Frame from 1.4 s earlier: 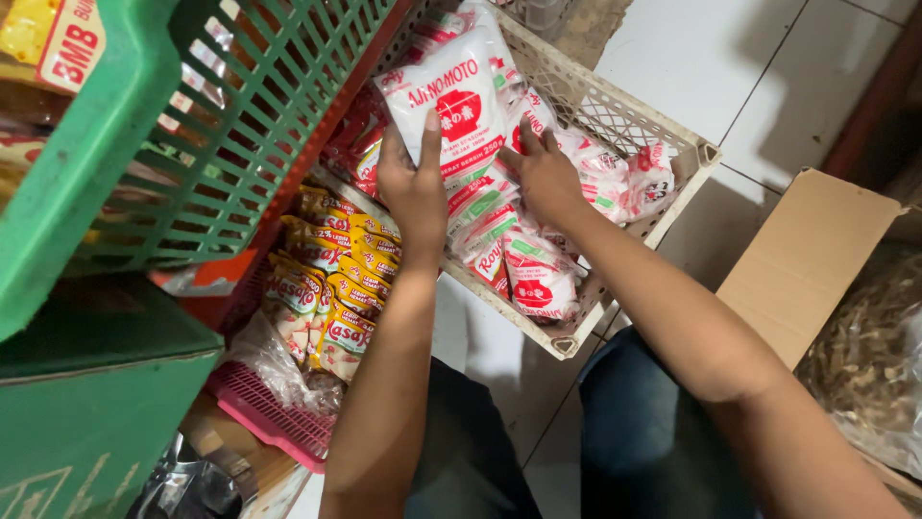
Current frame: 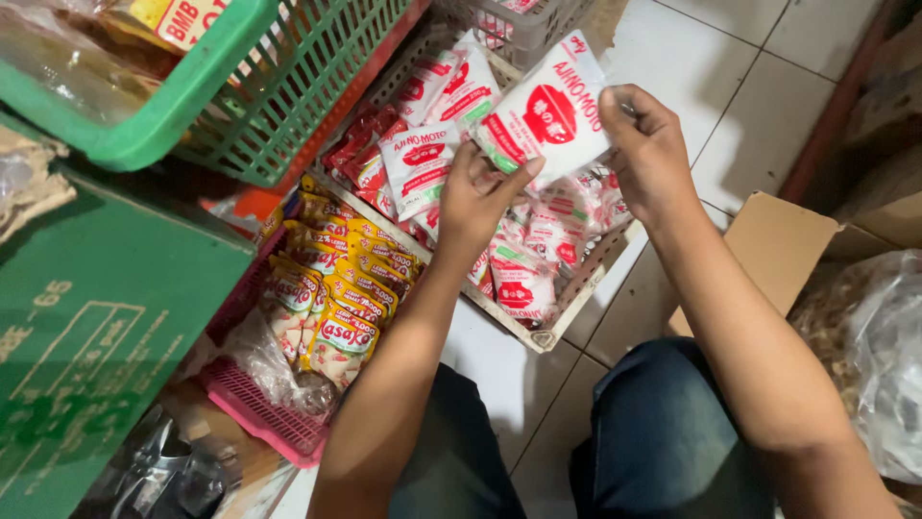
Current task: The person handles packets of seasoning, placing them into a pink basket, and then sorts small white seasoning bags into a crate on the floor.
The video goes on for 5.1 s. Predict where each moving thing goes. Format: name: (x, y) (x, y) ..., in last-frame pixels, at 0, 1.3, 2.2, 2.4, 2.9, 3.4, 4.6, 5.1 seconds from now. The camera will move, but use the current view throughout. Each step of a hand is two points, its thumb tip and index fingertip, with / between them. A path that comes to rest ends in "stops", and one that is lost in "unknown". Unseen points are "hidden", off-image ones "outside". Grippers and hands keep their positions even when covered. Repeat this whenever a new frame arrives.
white Ajinomoto seasoning bag: (545, 114) (668, 109) (605, 166) (622, 153) (590, 159) (551, 155) (503, 122) (478, 125)
left hand: (533, 167)/(510, 140) (577, 170)/(550, 126) (539, 160)/(521, 147) (549, 153)/(530, 133) (534, 177)/(520, 151) (508, 173)/(505, 166) (449, 137)/(437, 122) (468, 142)/(457, 120)
right hand: (606, 95)/(594, 101) (608, 126)/(597, 116) (562, 191)/(549, 166) (570, 165)/(552, 154) (553, 159)/(541, 175) (534, 169)/(535, 175) (512, 157)/(513, 159) (494, 165)/(513, 146)

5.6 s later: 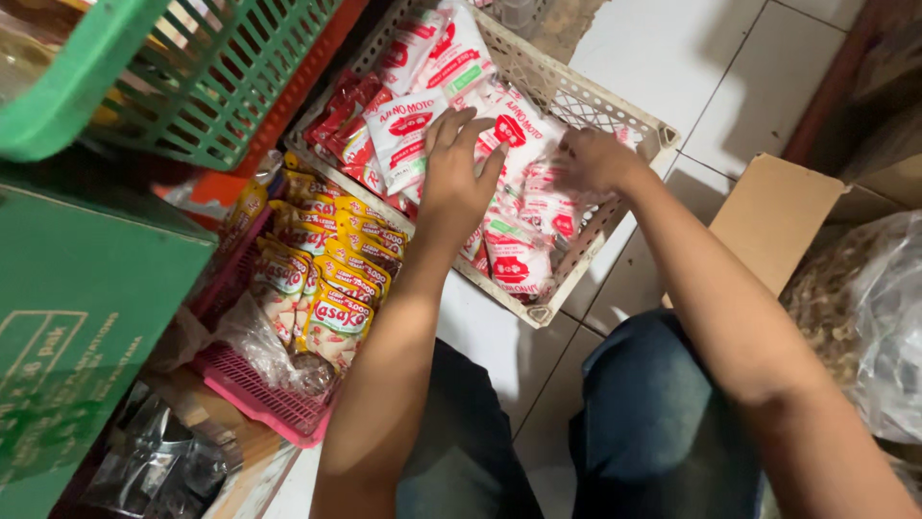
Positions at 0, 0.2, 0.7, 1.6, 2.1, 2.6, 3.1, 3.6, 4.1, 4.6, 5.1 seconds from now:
white Ajinomoto seasoning bag: (553, 209) (553, 209) (528, 144) (444, 109) (438, 137) (442, 152) (438, 160) stops
white Ajinomoto seasoning bag: hidden hidden (581, 170) (578, 109) (537, 189) (534, 198) (535, 149) (518, 168) (509, 165) (515, 145) (524, 149)
left hand: (503, 148)/(491, 123) (513, 145)/(503, 117) (532, 159)/(514, 125) (438, 95)/(414, 95) (412, 103)/(385, 103) (416, 128)/(364, 92) (398, 123)/(368, 100) stops
right hand: (549, 185)/(561, 152) (547, 205)/(568, 175) (553, 100)/(551, 91) (600, 90)/(609, 74) (556, 156)/(556, 123) (554, 197)/(501, 178) (564, 140)/(562, 126) (558, 135)/(572, 129) (514, 170)/(542, 132) (530, 144)/(552, 124) (541, 149)/(558, 124)

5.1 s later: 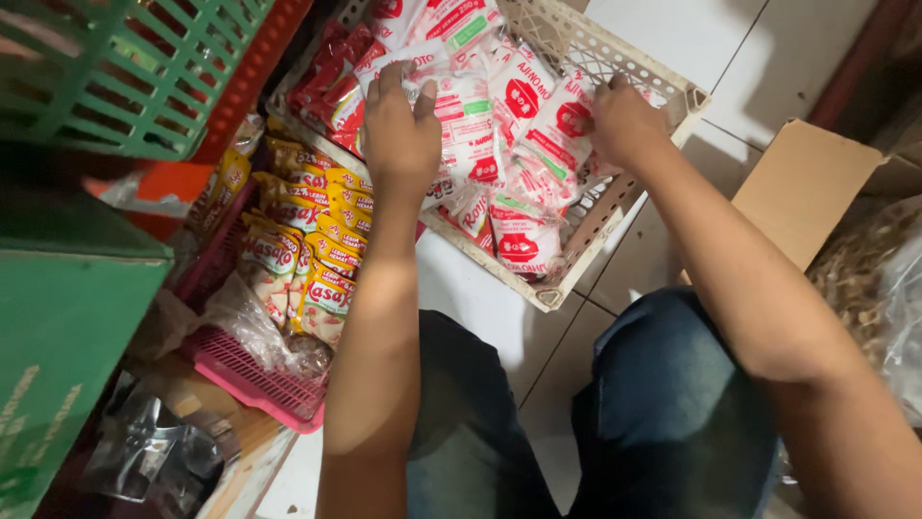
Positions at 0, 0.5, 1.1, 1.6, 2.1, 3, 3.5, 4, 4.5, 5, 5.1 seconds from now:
white Ajinomoto seasoning bag: (465, 134) (470, 137) (479, 147) (505, 180) (537, 236) (608, 344) (608, 344) (608, 344) (608, 344) (608, 242) (591, 216)
white Ajinomoto seasoning bag: (565, 127) (590, 131) stops
white Ajinomoto seasoning bag: (537, 182) (537, 182) (537, 182) (563, 224) (721, 305) (910, 489) (776, 403) (792, 490) (758, 420) (911, 299) (872, 240)
left hand: (428, 87)/(407, 66) (430, 84)/(409, 64) (435, 99)/(402, 66) (475, 140)/(472, 91) (543, 118)/(533, 97) (602, 154)/(586, 124) (535, 132)/(540, 126) (558, 151)/(548, 146) (555, 140)/(543, 131) (589, 150)/(577, 116) (577, 188)/(569, 137)
right hand: (580, 128)/(601, 102) (513, 172)/(521, 159) (574, 140)/(571, 141) (548, 189)/(549, 171) (674, 111)/(679, 116) (685, 173)/(687, 153) (663, 167)/(658, 163) (652, 176)/(640, 164) (642, 165)/(650, 162) (691, 134)/(716, 108) (699, 129)/(719, 109)

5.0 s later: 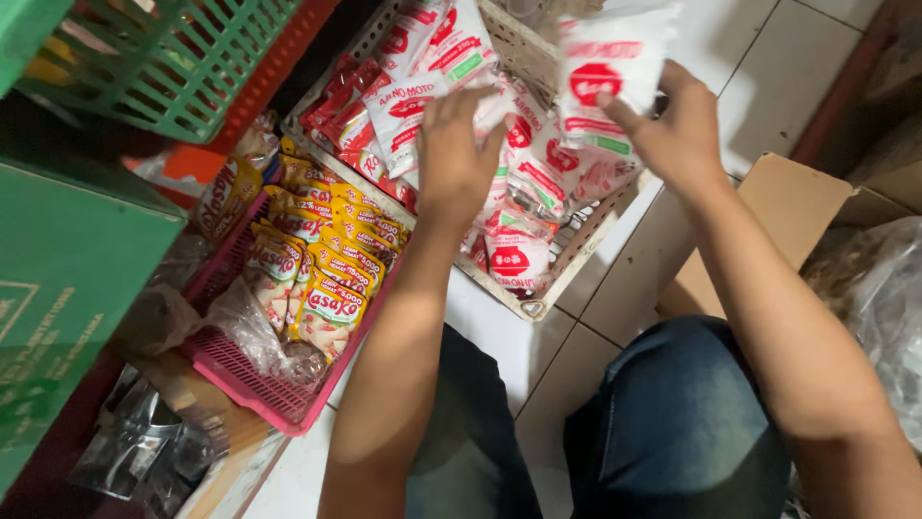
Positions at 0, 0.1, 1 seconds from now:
white Ajinomoto seasoning bag: (493, 161) (492, 155) (482, 115)
white Ajinomoto seasoning bag: (608, 79) (618, 78) (541, 143)
left hand: (510, 119)/(496, 89) (509, 161)/(497, 114) (490, 147)/(485, 101)
right hand: (601, 101)/(622, 78) (611, 98)/(628, 81) (523, 163)/(559, 95)

